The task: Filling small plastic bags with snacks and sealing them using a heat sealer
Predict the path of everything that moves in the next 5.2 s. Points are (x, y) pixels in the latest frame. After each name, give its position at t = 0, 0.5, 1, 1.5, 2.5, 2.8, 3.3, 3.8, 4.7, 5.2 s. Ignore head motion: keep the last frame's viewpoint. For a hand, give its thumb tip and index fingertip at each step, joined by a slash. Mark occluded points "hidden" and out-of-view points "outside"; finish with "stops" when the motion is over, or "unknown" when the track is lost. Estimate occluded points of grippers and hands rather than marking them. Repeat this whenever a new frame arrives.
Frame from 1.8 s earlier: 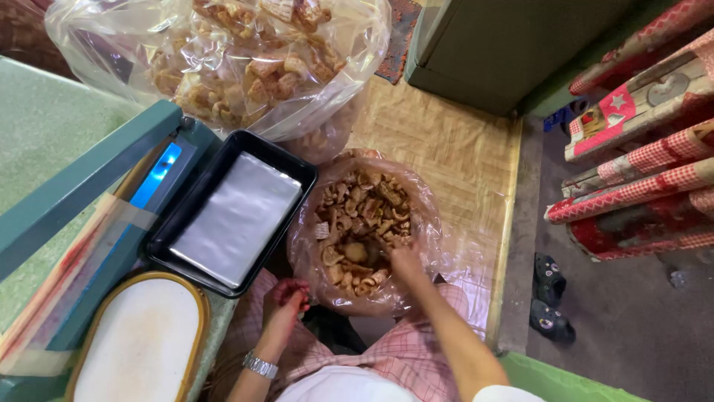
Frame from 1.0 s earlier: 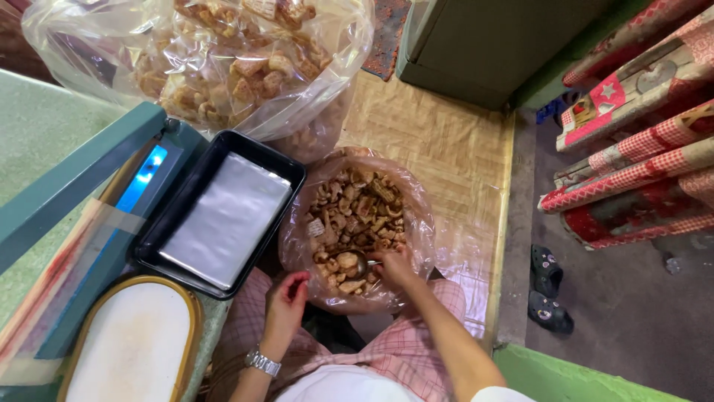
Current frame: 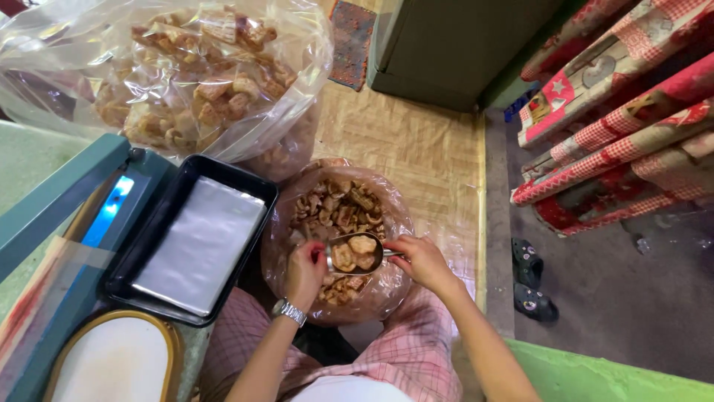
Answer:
metal scoop: (357, 254) (360, 246) (366, 254) (373, 259) (354, 256) stops
small clear plastic snack bag: (328, 259) (344, 251) (349, 255) (355, 260) (332, 254) (336, 254) (334, 276) (327, 252) (299, 268) (323, 272)
left hand: (325, 258)/(327, 253) (336, 245)/(335, 241) (347, 251)/(344, 247) (351, 254)/(348, 250) (317, 249)/(317, 247) (322, 251)/(321, 248) (336, 246)/(327, 231) (358, 293)/(335, 276) (317, 302)/(294, 269) (341, 305)/(317, 251)
right hand: (389, 259)/(382, 247) (390, 251)/(391, 250) (389, 260)/(389, 268) (397, 268)/(398, 277) (362, 281)/(371, 256) (331, 283)/(329, 254) (353, 280)/(348, 279) (351, 233)/(346, 222) (339, 275)/(344, 268) (344, 264)/(331, 245)

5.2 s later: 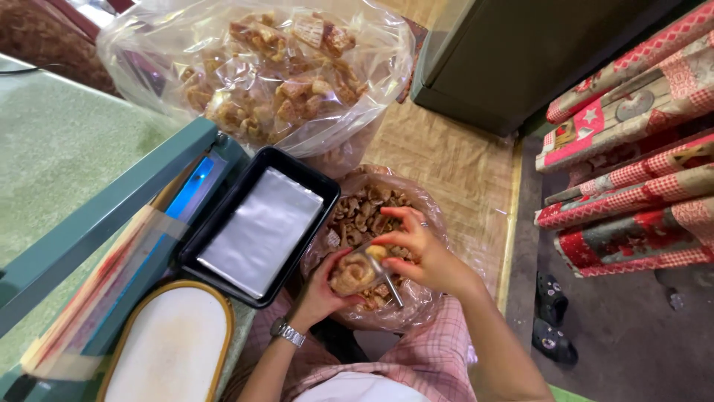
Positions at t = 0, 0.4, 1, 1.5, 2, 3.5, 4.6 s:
small clear plastic snack bag: (355, 271) (363, 293) outside (51, 384) outside outside (93, 355)
golden pork rind piece: (376, 252) (372, 289) hidden hidden hidden hidden hidden
left hand: (368, 307)/(351, 250) (349, 336)/(369, 292) outside/(76, 364) outside/(33, 376) outside (46, 400)/outside (25, 351)/(43, 330)
right hand: (384, 266)/(374, 246) (422, 331)/(403, 237) outside/(168, 294) (161, 328)/(144, 294) outside/(34, 379) (124, 337)/(123, 332) outside

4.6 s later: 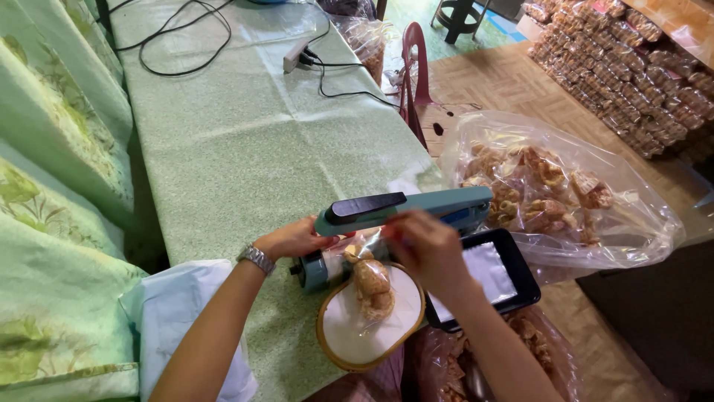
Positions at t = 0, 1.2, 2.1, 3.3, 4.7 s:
small clear plastic snack bag: (371, 281) (370, 280) (370, 283) (371, 285) (619, 284)
teal heat sealer with lever: (396, 231) (394, 233) (395, 235) (395, 238) (372, 218)
left hand: (322, 248)/(331, 243) (332, 233)/(332, 232) (333, 203)/(326, 218) (344, 208)/(332, 225) (498, 299)/(484, 252)
right hand: (385, 236)/(388, 235) (326, 198)/(325, 189) (374, 217)/(377, 223) (365, 282)/(368, 260) (569, 290)/(586, 294)

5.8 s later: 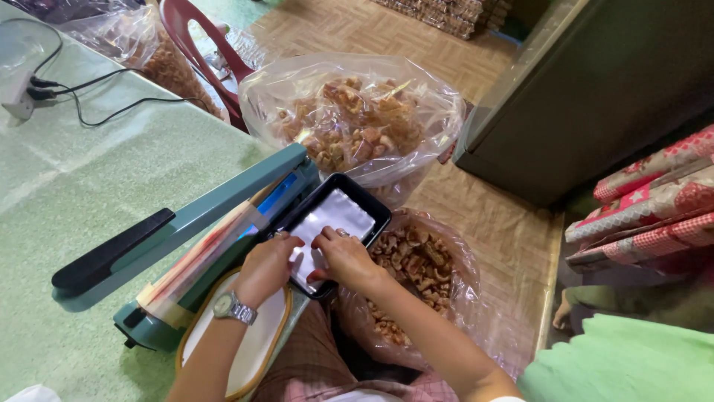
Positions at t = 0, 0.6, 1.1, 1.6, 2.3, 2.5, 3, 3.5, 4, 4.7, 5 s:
metal scoop: (403, 306) (403, 306) (403, 306) (405, 295) (407, 309) (407, 313) (410, 319) (408, 311) (429, 303) (435, 297) (438, 299)
small clear plastic snack bag: (315, 248) (312, 247) (341, 247) (365, 337) hidden hidden hidden (367, 308) (406, 293) (414, 296) (419, 299)
left hand: (289, 265)/(302, 250) (291, 258)/(293, 250) (337, 256)/(335, 256) (370, 331)/(370, 331) (351, 323)/(355, 316) (349, 323)/(351, 317) (351, 320)/(354, 312) (362, 307)/(365, 299) (401, 289)/(404, 285) (410, 289)/(412, 286) (415, 293)/(423, 285)
right hand: (305, 277)/(316, 249) (323, 257)/(328, 256) (396, 222)/(395, 207) (416, 324)/(421, 326) (420, 319)/(429, 323) (428, 319)/(427, 323) (436, 325)/(428, 316) (435, 324)/(427, 313) (462, 326)/(460, 312) (462, 311)/(461, 317) (468, 308)/(465, 315)

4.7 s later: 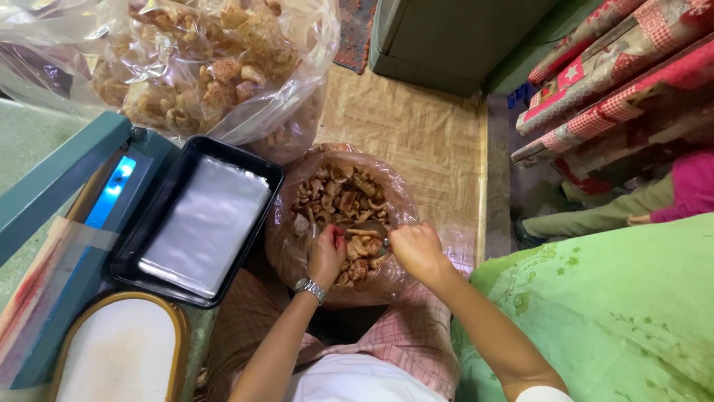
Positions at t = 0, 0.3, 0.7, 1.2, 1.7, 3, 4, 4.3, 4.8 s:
metal scoop: (367, 239) (369, 242) (369, 241) (370, 233) (349, 243) hidden (347, 245) stops
small clear plastic snack bag: (347, 246) (351, 248) (353, 245) (343, 244) (320, 240) (328, 254) (307, 270) (313, 270) (314, 278)
left hand: (340, 240)/(341, 236) (345, 244)/(351, 233) (347, 244)/(348, 231) (338, 242)/(340, 231) (316, 236)/(311, 221) (333, 277)/(334, 247) (331, 308)/(316, 266) (332, 299)/(310, 255) (328, 331)/(324, 282)
right hand: (395, 245)/(397, 251) (399, 241)/(399, 248) (391, 241)/(392, 246) (398, 229)/(400, 234) (374, 265)/(367, 235) (334, 302)/(337, 210) (355, 261)/(358, 261) (347, 242)/(342, 228) (351, 293)/(319, 219)

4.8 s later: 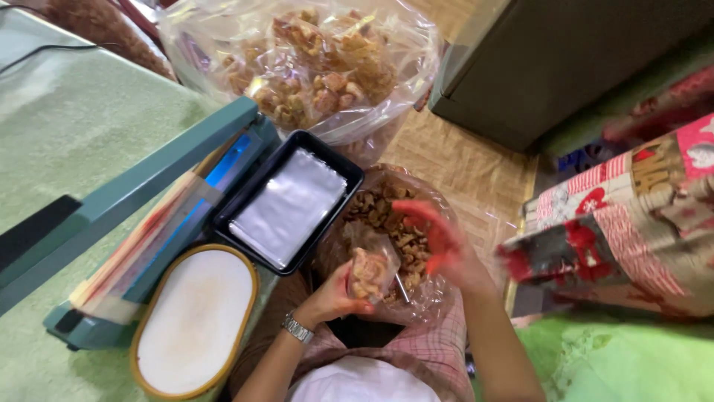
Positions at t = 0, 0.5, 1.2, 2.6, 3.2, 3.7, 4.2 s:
small clear plastic snack bag: (370, 268) (302, 259) (131, 310) (137, 341) (152, 288) (167, 272) (188, 265)
left hand: (375, 319)/(378, 275) (302, 343)/(245, 242) (157, 313)/(113, 289) (83, 311)/(70, 324) (95, 263)/(61, 255) (96, 263)/(106, 258) (75, 234)/(60, 235)
right hand: (426, 278)/(407, 209) (291, 293)/(327, 211) (185, 286)/(176, 262) (137, 264)/(143, 261) (130, 230)/(139, 225) (12, 208)/outside outside

